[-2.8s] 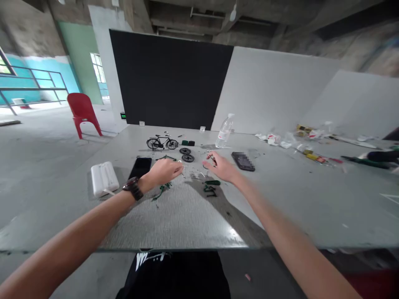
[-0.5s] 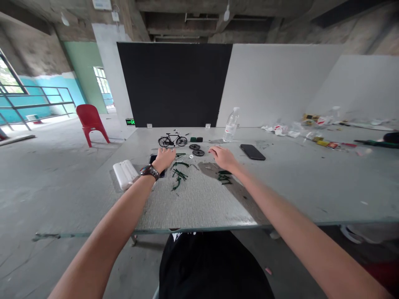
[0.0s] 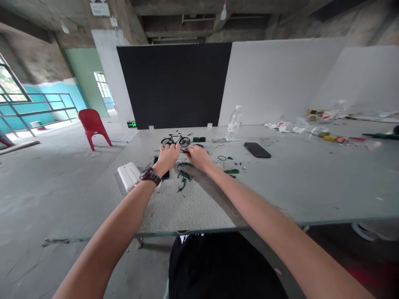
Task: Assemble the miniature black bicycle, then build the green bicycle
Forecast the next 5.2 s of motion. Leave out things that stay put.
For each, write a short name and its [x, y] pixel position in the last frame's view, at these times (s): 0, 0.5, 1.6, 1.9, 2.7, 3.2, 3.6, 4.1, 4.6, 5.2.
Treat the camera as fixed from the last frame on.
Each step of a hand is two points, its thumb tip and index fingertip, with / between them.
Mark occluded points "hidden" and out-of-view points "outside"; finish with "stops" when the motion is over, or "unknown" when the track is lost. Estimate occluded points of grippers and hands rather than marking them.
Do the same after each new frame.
small silver bicycle part: hidden hidden hidden hidden [189, 150] [188, 151] [187, 151] [186, 153] [185, 152] [180, 144]
left hand: [173, 153]/[177, 149] [191, 148]/[190, 139] [187, 151]/[178, 138] [189, 155]/[183, 141] [186, 162]/[185, 149] [188, 163]/[187, 150] [188, 164]/[186, 151] [188, 163]/[184, 158] [184, 155]/[183, 158] [178, 148]/[177, 150]
right hand: [186, 153]/[185, 152] [187, 152]/[189, 156] [189, 155]/[188, 157] [185, 161]/[188, 162] [189, 150]/[188, 151] [188, 151]/[188, 152] [189, 151]/[188, 153] [188, 153]/[185, 154] [187, 152]/[185, 150] [186, 163]/[190, 163]

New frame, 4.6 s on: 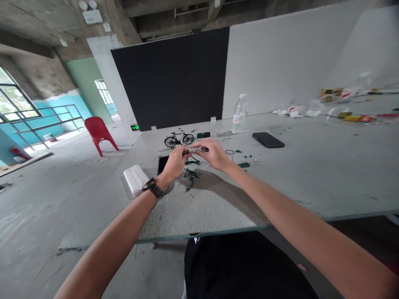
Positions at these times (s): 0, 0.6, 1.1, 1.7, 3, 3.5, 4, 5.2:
small silver bicycle part: [190, 150] [184, 142] [187, 143] [189, 146] stops
left hand: [189, 153]/[188, 157] [182, 147]/[181, 150] [186, 148]/[184, 151] [186, 148]/[184, 152] stops
right hand: [192, 150]/[189, 148] [192, 162]/[196, 162] [200, 143]/[199, 147] [195, 144]/[193, 144] stops

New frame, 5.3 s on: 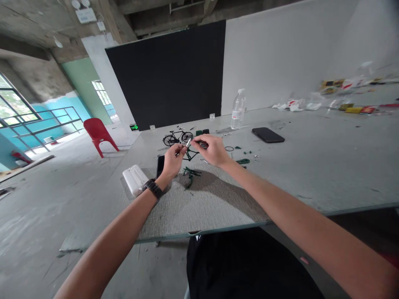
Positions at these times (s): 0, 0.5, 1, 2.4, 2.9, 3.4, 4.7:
right hand: [191, 142]/[190, 144] [193, 141]/[192, 140] [195, 140]/[194, 139] [196, 153]/[198, 156] [205, 153]/[208, 156] [204, 149]/[205, 153] [190, 167]/[195, 169]

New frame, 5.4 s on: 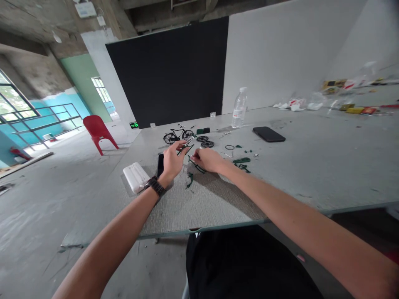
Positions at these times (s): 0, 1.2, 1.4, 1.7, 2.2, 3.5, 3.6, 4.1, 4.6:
green miniature bicycle frame: [186, 149] [192, 154] [193, 154] [195, 154] [196, 155] [195, 153] [194, 152] [190, 148] [191, 151]
green miniature bicycle fork: [196, 164] [207, 137] [201, 138] [201, 144] [200, 147] [203, 152] stops
left hand: [187, 147]/[187, 144] [194, 156]/[197, 146] [194, 157]/[198, 146] [190, 155]/[198, 149] [189, 155]/[199, 151] [193, 155]/[195, 146] [191, 154]/[191, 143] [193, 154]/[185, 143] [193, 148]/[193, 150]
right hand: [191, 158]/[195, 163] [203, 136]/[203, 135] [199, 139]/[200, 137] [196, 143]/[197, 144] [195, 147]/[197, 146] [196, 149]/[205, 152] [195, 148]/[205, 151] [195, 146]/[200, 147] [194, 147]/[200, 149]

